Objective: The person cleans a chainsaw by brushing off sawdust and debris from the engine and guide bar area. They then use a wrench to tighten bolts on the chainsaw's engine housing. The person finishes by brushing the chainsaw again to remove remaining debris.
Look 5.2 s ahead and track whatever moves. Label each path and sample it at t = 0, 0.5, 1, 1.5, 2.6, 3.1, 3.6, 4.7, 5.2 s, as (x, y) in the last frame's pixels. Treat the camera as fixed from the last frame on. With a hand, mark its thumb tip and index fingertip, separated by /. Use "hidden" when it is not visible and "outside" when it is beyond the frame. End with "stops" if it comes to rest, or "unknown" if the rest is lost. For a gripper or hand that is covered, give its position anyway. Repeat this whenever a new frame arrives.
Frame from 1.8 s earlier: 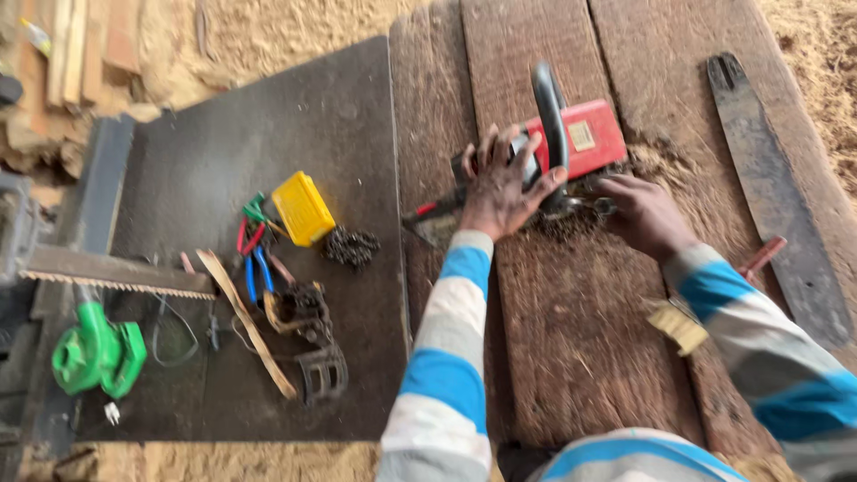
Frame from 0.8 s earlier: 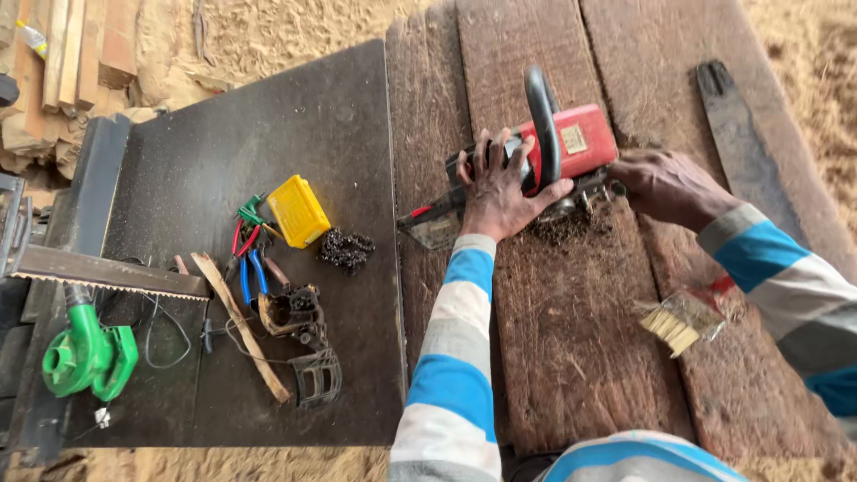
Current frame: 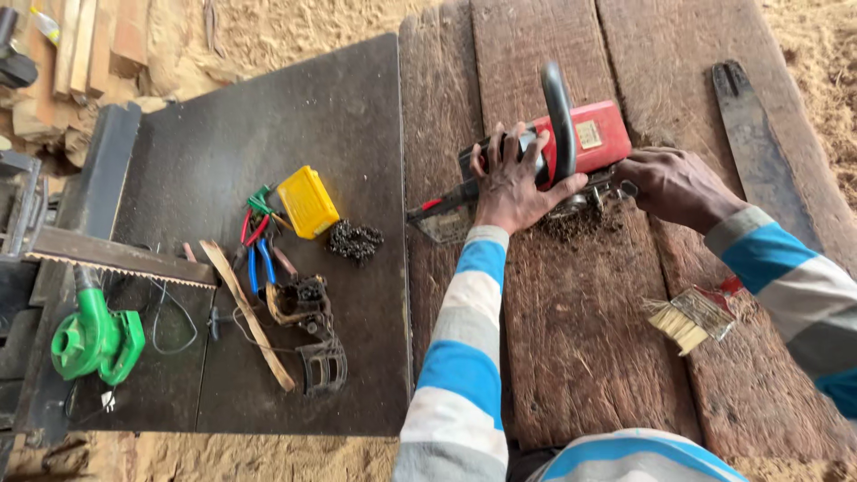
red and black chainsaw body: (541, 171) (543, 167) (543, 162) (533, 143) (532, 129) (534, 130) stops
metal T-shaped socket wrench: (619, 189) (608, 195) (609, 195) (606, 140) (558, 211) (694, 226) (579, 298) (522, 337) (522, 337)
paintbrush with red handle: (704, 309) (704, 309) (704, 309) (704, 309) (704, 309) (704, 309) (704, 309) (662, 272) (565, 288)
left hand: (584, 189)/(541, 134) (582, 201)/(544, 133) (567, 204)/(547, 122) (543, 162)/(525, 89) (534, 112)/(513, 96) (535, 112)/(515, 101) (532, 113)/(507, 99) (532, 116)/(514, 102) (531, 118)/(513, 111)
right hand: (636, 195)/(625, 184) (626, 195)/(619, 196) (622, 203)/(622, 205) (608, 153)/(608, 146) (567, 217)/(564, 225) (689, 229)/(684, 231) (584, 309)/(582, 289) (696, 253)/(691, 258) (610, 285)/(613, 284)

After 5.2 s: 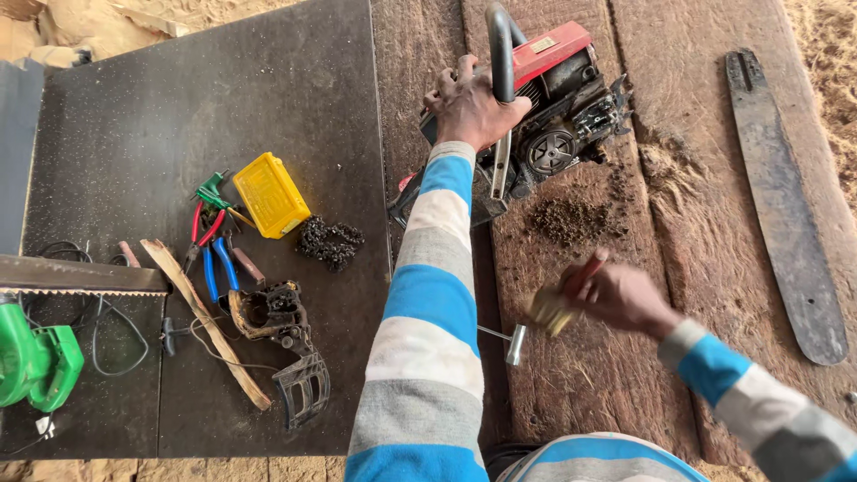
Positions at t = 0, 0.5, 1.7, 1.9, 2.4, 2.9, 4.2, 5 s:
paintbrush with red handle: (565, 295) (546, 266) (595, 252) (729, 112) (676, 202) (576, 123) (595, 90) (543, 136)
left hand: (522, 108)/(501, 99) (525, 106)/(505, 82) (527, 107)/(507, 90) (530, 109)/(507, 82) (538, 123)/(512, 73) (541, 118)/(507, 67) (545, 109)/(506, 62) (528, 84)/(515, 67)
right hand: (588, 284)/(589, 282) (562, 257)/(553, 259) (622, 238)/(612, 230) (716, 119)/(716, 130) (692, 187)/(694, 184) (603, 138)/(596, 142) (626, 111)/(623, 102) (578, 133)/(581, 139)

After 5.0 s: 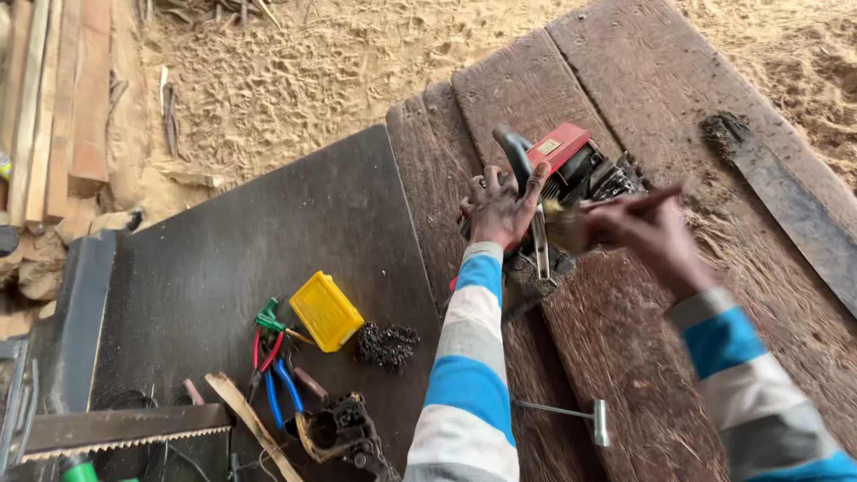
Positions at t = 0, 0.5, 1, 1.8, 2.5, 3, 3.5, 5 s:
paintbrush with red handle: (592, 220) (595, 188) (591, 214) (586, 271) (570, 250) (570, 248) (656, 190) (634, 243)
left hand: (544, 172)/(524, 160) (538, 175)/(522, 170) (542, 175)/(522, 169) (544, 184)/(527, 164) (545, 172)/(520, 166) (542, 175)/(521, 162) (542, 181)/(517, 171) (530, 171)/(510, 176)
right hand: (599, 203)/(602, 207) (594, 186)/(594, 191) (592, 197)/(592, 209) (569, 255)/(579, 278) (577, 273)/(577, 263) (578, 272)/(577, 261) (654, 201)/(640, 201) (622, 255)/(618, 246)

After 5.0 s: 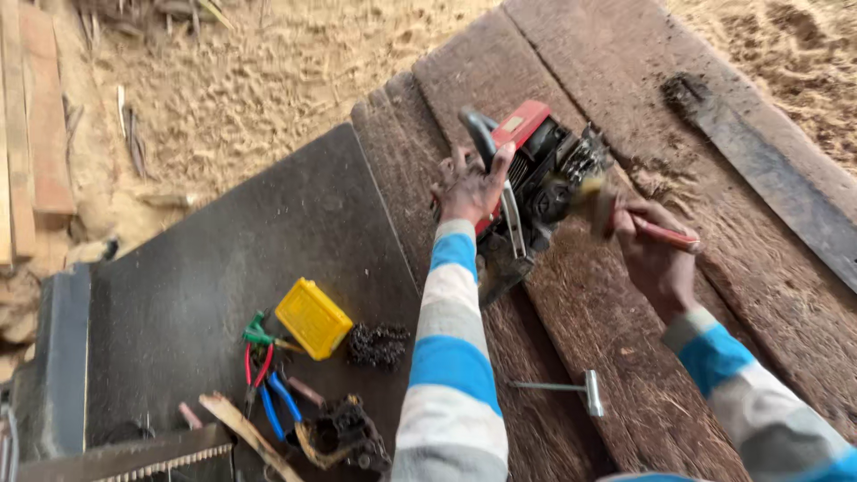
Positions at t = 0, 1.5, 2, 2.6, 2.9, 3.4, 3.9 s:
paintbrush with red handle: (619, 218) (676, 162) (671, 166) (681, 167) (687, 141) (687, 152) (653, 190)
left hand: (509, 155)/(492, 161) (512, 167)/(492, 179) (505, 165)/(489, 168) (513, 167)/(497, 174) (513, 168)/(498, 173) (517, 170)/(502, 177) (520, 174)/(505, 179)
right hand: (608, 231)/(603, 223) (669, 162)/(677, 158) (665, 156)/(663, 160) (677, 153)/(671, 149) (721, 130)/(704, 124) (701, 165)/(689, 140) (667, 161)/(658, 162)

